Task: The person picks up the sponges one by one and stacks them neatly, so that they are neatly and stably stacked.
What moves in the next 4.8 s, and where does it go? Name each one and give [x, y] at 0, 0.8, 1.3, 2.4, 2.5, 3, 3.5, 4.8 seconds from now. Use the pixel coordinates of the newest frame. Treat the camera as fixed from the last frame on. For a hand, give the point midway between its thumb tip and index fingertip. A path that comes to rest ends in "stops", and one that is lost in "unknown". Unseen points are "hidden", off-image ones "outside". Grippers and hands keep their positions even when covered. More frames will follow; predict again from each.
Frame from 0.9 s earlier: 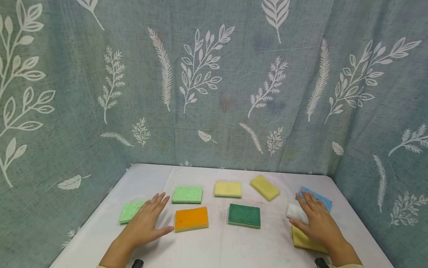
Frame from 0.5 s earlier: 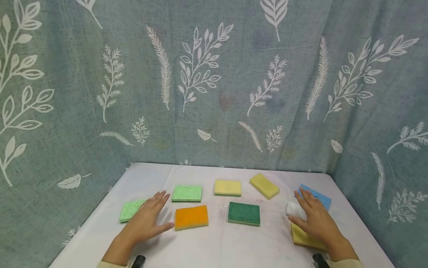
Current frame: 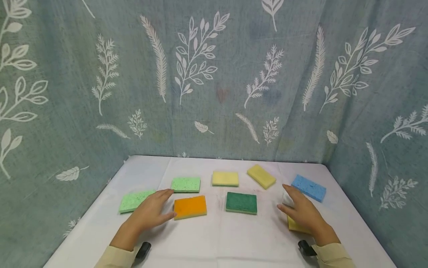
orange-topped sponge: [190, 207] [190, 207] [191, 206] [201, 199] [203, 198] [211, 197] [223, 202] [235, 204]
dark green scouring sponge: [241, 203] [241, 203] [241, 203] [241, 203] [241, 203] [237, 208] [239, 211] [234, 217]
left hand: [168, 201] [176, 206] [176, 207] [186, 201] [187, 199] [195, 198] [206, 202] [220, 204]
right hand: [272, 194] [253, 193] [247, 197] [243, 201] [243, 201] [240, 204] stops

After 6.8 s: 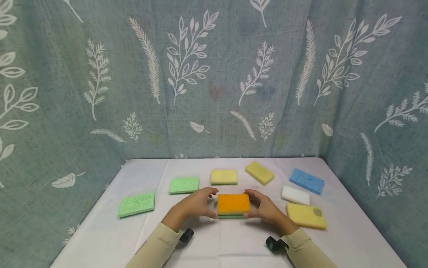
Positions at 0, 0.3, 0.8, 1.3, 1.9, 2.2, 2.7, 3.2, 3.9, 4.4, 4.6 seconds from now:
left hand: [210, 203] [199, 201] [181, 197] [161, 196] [147, 198] [139, 200] [129, 204] [124, 205] [125, 205] [130, 204] [132, 203]

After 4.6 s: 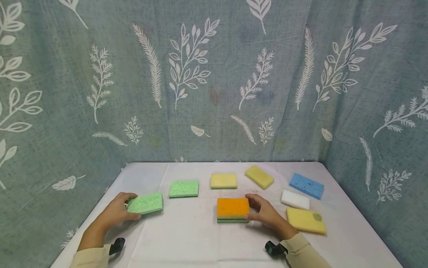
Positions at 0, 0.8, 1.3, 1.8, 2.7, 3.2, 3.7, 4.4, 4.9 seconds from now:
light green sponge: [145, 204] [151, 201] [164, 197] [179, 195] [201, 193] [210, 193] [220, 194] [230, 199] [234, 202]
left hand: [132, 206] [139, 203] [152, 198] [166, 195] [188, 194] [196, 194] [205, 195] [216, 199] [220, 201]

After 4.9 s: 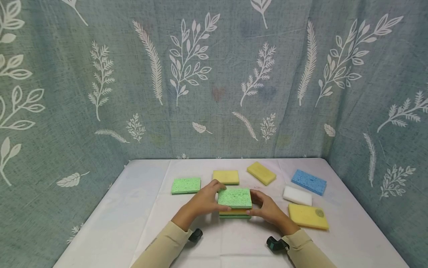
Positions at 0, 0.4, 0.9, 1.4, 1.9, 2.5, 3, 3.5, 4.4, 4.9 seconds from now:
left hand: [221, 198] [222, 199] [221, 200] [220, 201] [220, 200] [212, 199] [195, 189] [183, 183] [175, 184] [174, 185]

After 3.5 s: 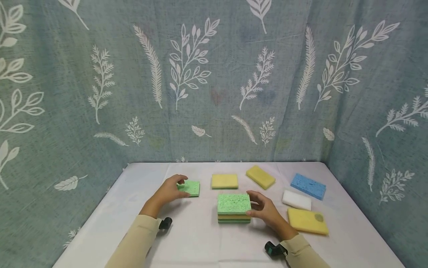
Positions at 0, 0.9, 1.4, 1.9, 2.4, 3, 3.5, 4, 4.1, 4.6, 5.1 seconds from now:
light green sponge: [189, 188] [186, 189] [186, 189] [186, 189] [192, 186] [203, 185] [211, 186] [217, 188] [218, 189] [225, 194] [229, 196]
left hand: [182, 186] [174, 187] [173, 188] [173, 188] [179, 185] [189, 186] [197, 187] [203, 188] [204, 189] [209, 194] [213, 196]

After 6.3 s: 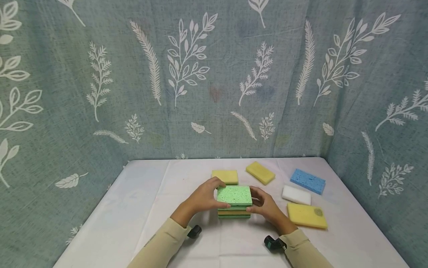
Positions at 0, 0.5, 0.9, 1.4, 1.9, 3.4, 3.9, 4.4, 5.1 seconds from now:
left hand: [220, 196] [220, 197] [221, 196] [221, 196] [219, 193] [209, 175] [209, 176] [210, 177] [212, 178]

